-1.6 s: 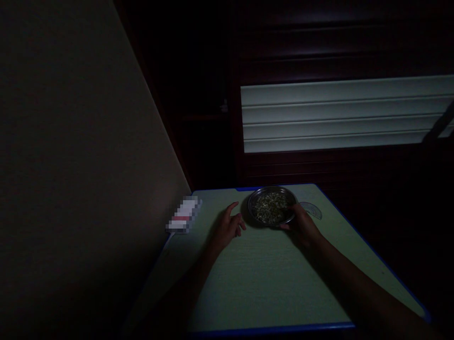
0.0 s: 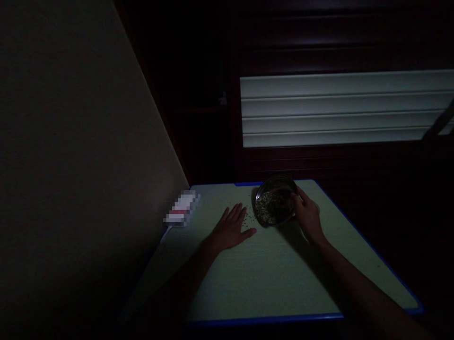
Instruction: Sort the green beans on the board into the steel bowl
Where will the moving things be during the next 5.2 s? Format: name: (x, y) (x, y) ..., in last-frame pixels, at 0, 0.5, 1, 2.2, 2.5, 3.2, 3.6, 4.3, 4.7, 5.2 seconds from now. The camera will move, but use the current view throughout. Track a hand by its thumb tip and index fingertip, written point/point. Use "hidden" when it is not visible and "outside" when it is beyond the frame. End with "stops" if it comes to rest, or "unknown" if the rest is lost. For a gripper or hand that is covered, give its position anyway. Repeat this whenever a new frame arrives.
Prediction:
steel bowl: (275, 202) (276, 202) (277, 201) (278, 201) (278, 200) (281, 199) (283, 199) (285, 198) (289, 197) (292, 195)
pile of green beans: (272, 206) (272, 207) (272, 207) (272, 208) (270, 210) (270, 212) (268, 213) (267, 214) stops
right hand: (295, 195)/(294, 188) (294, 195)/(295, 186) (295, 194)/(296, 186) (295, 194)/(296, 185) (296, 194)/(296, 185) (298, 193)/(299, 184) (299, 193)/(299, 184) (302, 191)/(302, 184) (305, 191)/(305, 184) (308, 190)/(309, 182)

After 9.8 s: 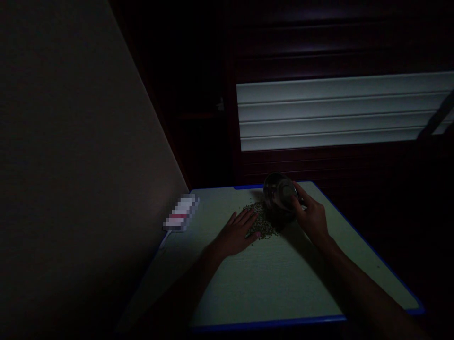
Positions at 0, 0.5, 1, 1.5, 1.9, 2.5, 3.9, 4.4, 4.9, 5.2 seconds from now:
steel bowl: (280, 197) (281, 197) (279, 194) (290, 192) (291, 192) (302, 187) (279, 268) (276, 276) stops
clear plastic protractor: hidden hidden hidden hidden hidden hidden (306, 208) (304, 206) (299, 198) (289, 198)
right hand: (292, 198)/(294, 184) (293, 199)/(294, 183) (295, 200)/(295, 182) (301, 196)/(305, 180) (314, 188)/(308, 184) (325, 189)/(314, 187) (304, 249)/(295, 251) (316, 210)/(314, 211) (300, 197)/(300, 193) (285, 186)/(285, 182)

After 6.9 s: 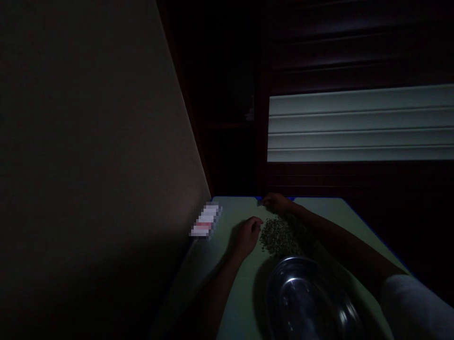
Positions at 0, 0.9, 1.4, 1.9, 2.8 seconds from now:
clear plastic protractor: (261, 202) (270, 210) (276, 216) (262, 211) (249, 213)
left hand: (259, 224)/(264, 224) (256, 223)/(261, 222) (256, 221)/(261, 221) (249, 219)/(253, 218) (243, 218)/(247, 217)
right hand: (264, 205)/(261, 201) (285, 201)/(283, 197) (281, 217)/(277, 213) (266, 215)/(262, 210) (254, 218)/(250, 213)

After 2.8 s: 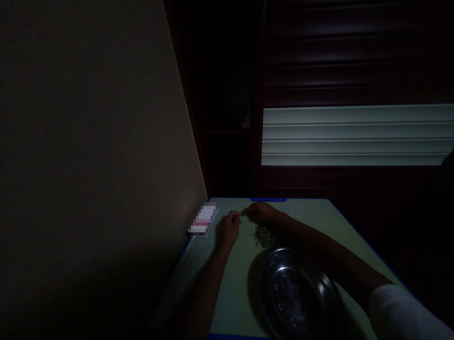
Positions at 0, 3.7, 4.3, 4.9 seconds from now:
steel bowl: (299, 294) outside outside outside
pile of green beans: (270, 235) (270, 235) (278, 236) (276, 245)
clear plastic protractor: (244, 212) (303, 221) (293, 237) (281, 253)
left hand: (238, 217)/(242, 216) outside outside/(250, 320) outside/(248, 311)
right hand: (248, 217)/(245, 213) (308, 222)/(308, 217) (295, 242)/(293, 236) (288, 263)/(281, 250)

